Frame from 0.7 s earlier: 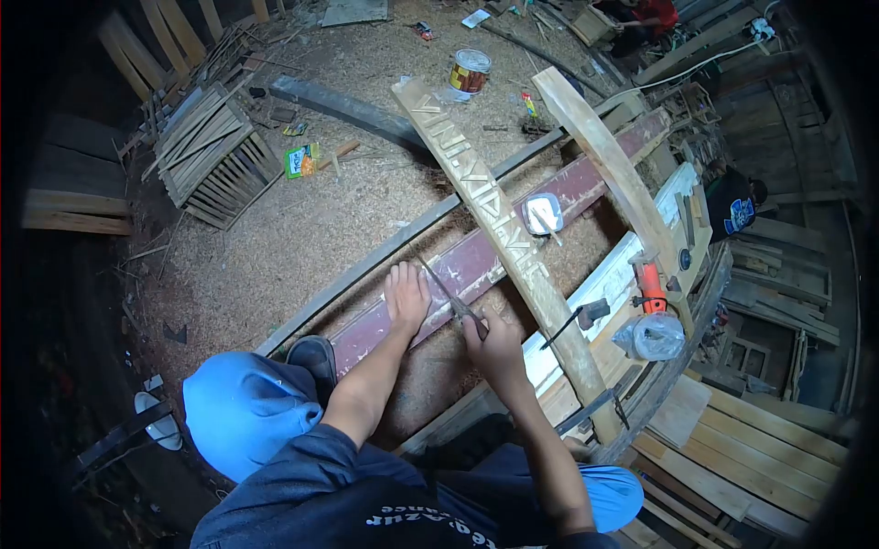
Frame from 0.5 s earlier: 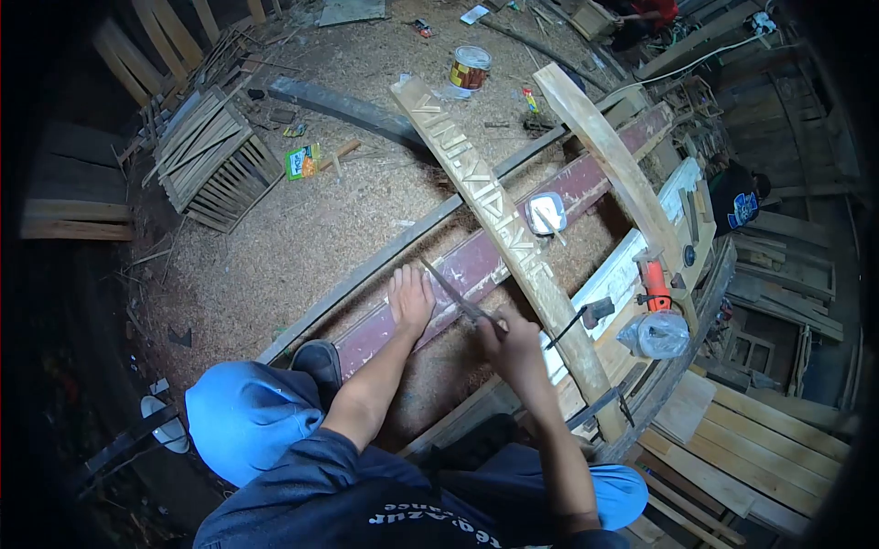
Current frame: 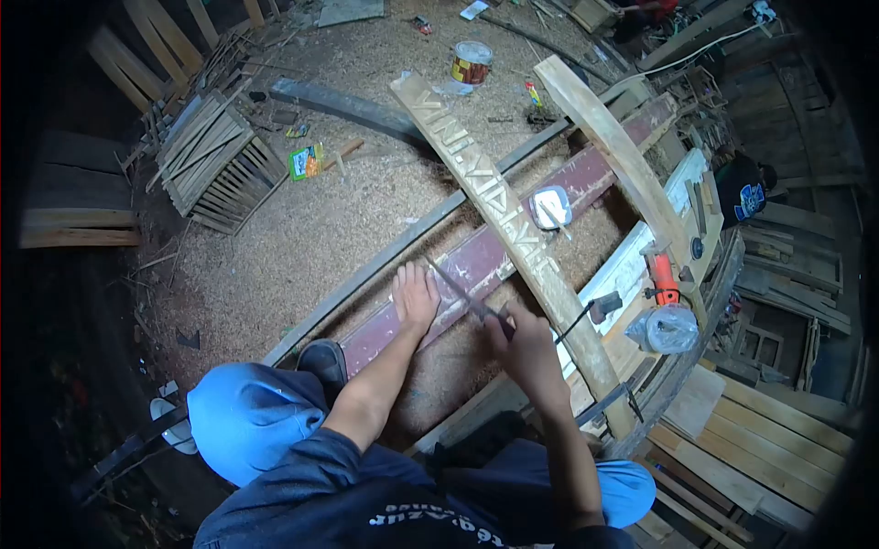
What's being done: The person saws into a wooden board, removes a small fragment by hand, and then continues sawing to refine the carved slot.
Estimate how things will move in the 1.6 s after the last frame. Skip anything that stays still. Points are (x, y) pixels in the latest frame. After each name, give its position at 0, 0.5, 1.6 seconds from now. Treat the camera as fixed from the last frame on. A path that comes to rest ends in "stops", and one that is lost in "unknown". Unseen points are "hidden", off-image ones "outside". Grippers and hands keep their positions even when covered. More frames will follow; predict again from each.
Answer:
hand saw with dark handle: (474, 305) (463, 298) (474, 286)

